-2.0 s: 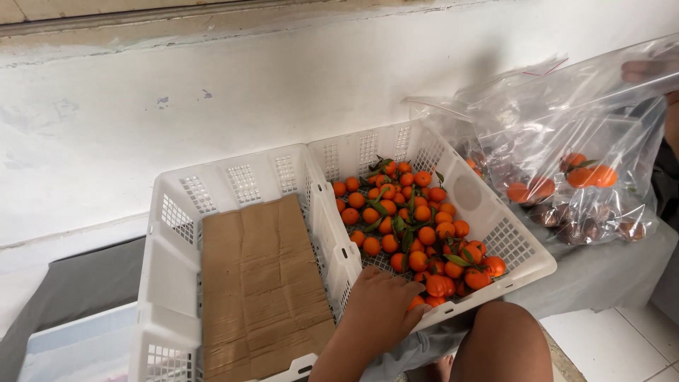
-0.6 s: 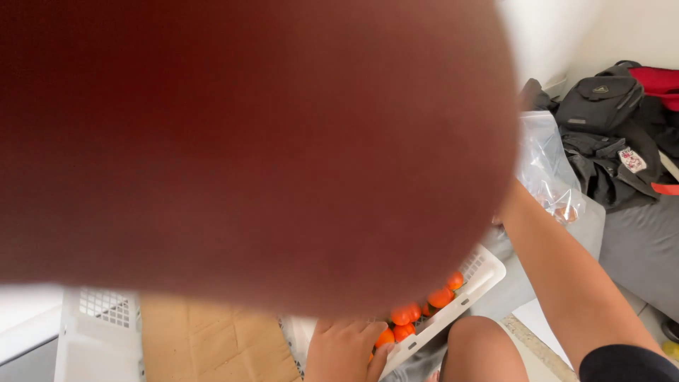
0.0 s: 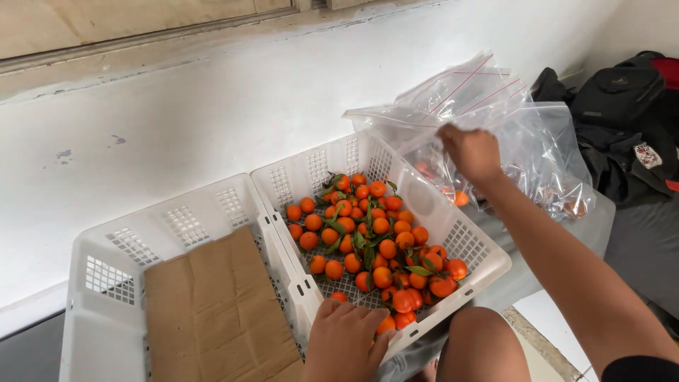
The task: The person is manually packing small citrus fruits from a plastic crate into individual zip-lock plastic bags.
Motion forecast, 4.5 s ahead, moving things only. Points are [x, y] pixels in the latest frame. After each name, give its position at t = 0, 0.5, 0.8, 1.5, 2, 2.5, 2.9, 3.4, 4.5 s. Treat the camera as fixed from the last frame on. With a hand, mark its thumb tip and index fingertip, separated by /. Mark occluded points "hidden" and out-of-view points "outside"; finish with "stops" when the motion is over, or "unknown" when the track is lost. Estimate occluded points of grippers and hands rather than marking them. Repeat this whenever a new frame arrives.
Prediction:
clear zip-lock bag filled with citrus: [446, 159] [442, 145] [438, 150] [436, 148] [426, 145] [423, 151] [422, 159] [437, 151] [417, 145]
right hand: [445, 135]/[443, 137] [439, 80]/[437, 84] [445, 119]/[446, 109] [431, 156]/[446, 132] [410, 139]/[424, 148] [412, 112]/[409, 114] [397, 131]/[401, 89] [437, 201]/[428, 194] [412, 182]/[396, 157]

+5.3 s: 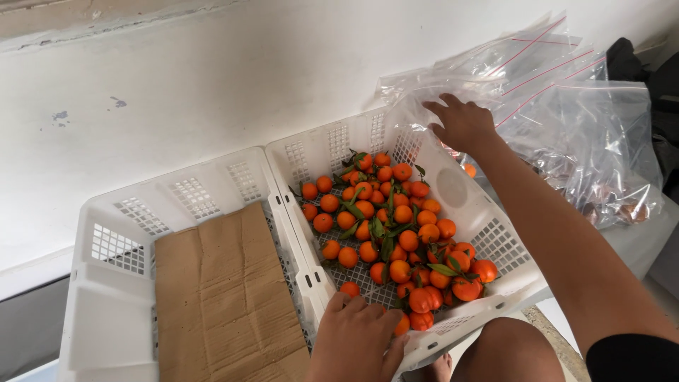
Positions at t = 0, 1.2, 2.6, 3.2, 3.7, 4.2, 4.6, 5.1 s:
clear zip-lock bag filled with citrus: [456, 122] [445, 116] [301, 287] stops
left hand: [407, 339]/[389, 330] [407, 318]/[396, 308] outside outside outside outside outside outside/[99, 381]
right hand: [433, 124]/[429, 102] [407, 110]/[413, 103] [394, 313]/[389, 296] [398, 311]/[397, 299] [405, 304]/[402, 296] [404, 302]/[402, 293] [401, 307]/[400, 292] [402, 308]/[399, 295]

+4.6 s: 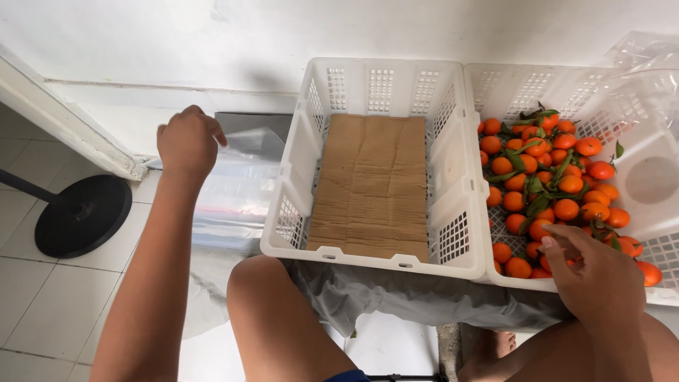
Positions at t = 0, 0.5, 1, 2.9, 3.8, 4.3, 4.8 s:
empty clear zip-lock bag: [233, 175] [225, 201] [235, 170] [488, 160] [386, 188] [384, 174] [383, 173]
left hand: [196, 142]/[222, 146] [273, 217]/[280, 186] [244, 138]/[244, 151] outside [438, 211]/[422, 202] [406, 207]/[413, 214] [424, 212]/[421, 219]
right hand: [549, 240]/[548, 232] [550, 242]/[546, 234] [551, 241]/[548, 235] [489, 257]/[514, 239] [429, 237]/[440, 249] [430, 239]/[435, 252] [412, 230]/[406, 209]

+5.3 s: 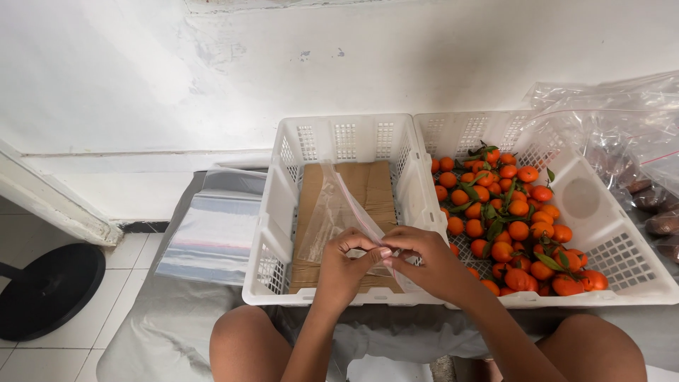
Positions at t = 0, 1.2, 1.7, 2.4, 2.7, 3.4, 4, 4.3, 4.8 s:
left hand: [391, 249]/[385, 253] [383, 244]/[382, 256] [384, 246]/[389, 257] [380, 256]/[377, 272] [375, 245]/[377, 263] [384, 241]/[389, 261] [386, 249]/[384, 264] [383, 249]/[379, 269] [390, 245]/[386, 264]
right hand: [385, 260]/[369, 245] [392, 245]/[383, 249] [393, 248]/[388, 247] [389, 254]/[384, 260] [388, 252]/[385, 255] [392, 249]/[386, 246] [393, 254]/[393, 258] [394, 252]/[396, 260] [395, 247]/[392, 250]

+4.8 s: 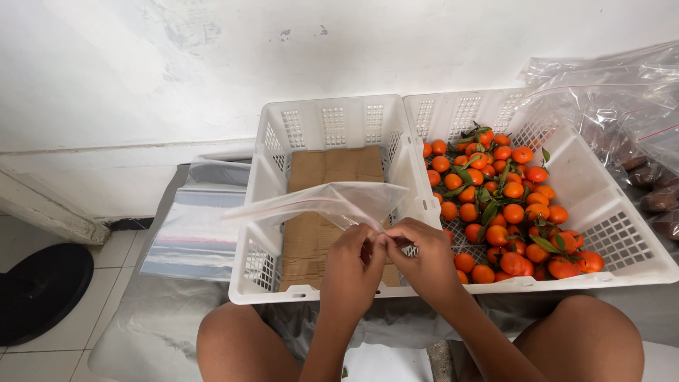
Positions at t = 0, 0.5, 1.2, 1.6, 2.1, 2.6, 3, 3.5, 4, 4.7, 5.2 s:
empty clear zip-lock bag: [331, 204] [334, 201] [333, 214] [330, 224] [332, 226] [334, 211] [331, 222] [328, 221] [327, 225] [325, 218] [329, 219]
left hand: [379, 236]/[375, 256] [379, 239]/[375, 258] [377, 244]/[372, 262] [380, 249]/[375, 266] [386, 240]/[374, 263] [371, 230]/[298, 203] [378, 237]/[355, 199] [368, 240]/[349, 199] [361, 249]/[341, 197] [354, 254]/[350, 197] [366, 241]/[358, 209]
right hand: [384, 237]/[381, 241] [385, 238]/[382, 243] [394, 238]/[384, 242] [394, 236]/[382, 234] [386, 234]/[385, 235] [401, 235]/[381, 236] [382, 238]/[386, 237] [389, 243]/[377, 245] [380, 251]/[367, 244] [404, 253]/[363, 236] [394, 244]/[373, 238]

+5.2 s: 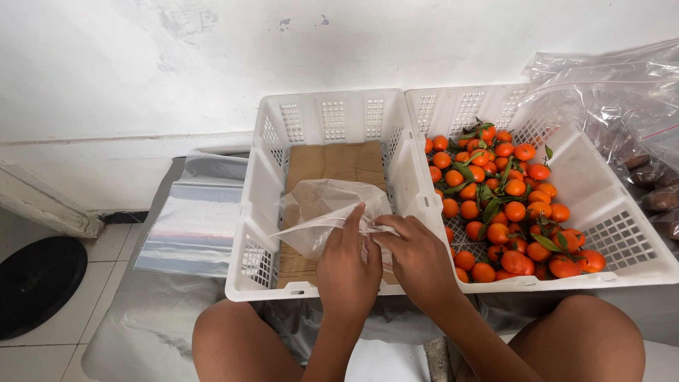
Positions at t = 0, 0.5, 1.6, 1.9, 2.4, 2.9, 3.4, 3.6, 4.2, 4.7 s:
empty clear zip-lock bag: [329, 215] [335, 219] [328, 209] [328, 213] [332, 200] [338, 198] [340, 201] [336, 208] [340, 203] [339, 209]
left hand: [368, 239]/[359, 206] [363, 237]/[336, 198] [369, 233]/[347, 192] [355, 251]/[351, 192] [367, 237]/[352, 194] [359, 250]/[373, 217] [366, 238]/[371, 220] [355, 249]/[366, 225] [366, 240]/[376, 218] [375, 240]/[376, 222]
right hand: [395, 243]/[374, 236] [410, 238]/[385, 219] [393, 243]/[370, 230] [404, 244]/[380, 229] [388, 242]/[368, 227] [397, 240]/[376, 228] [396, 241]/[376, 228] [408, 243]/[378, 233] [404, 238]/[382, 225] [394, 236]/[382, 229]

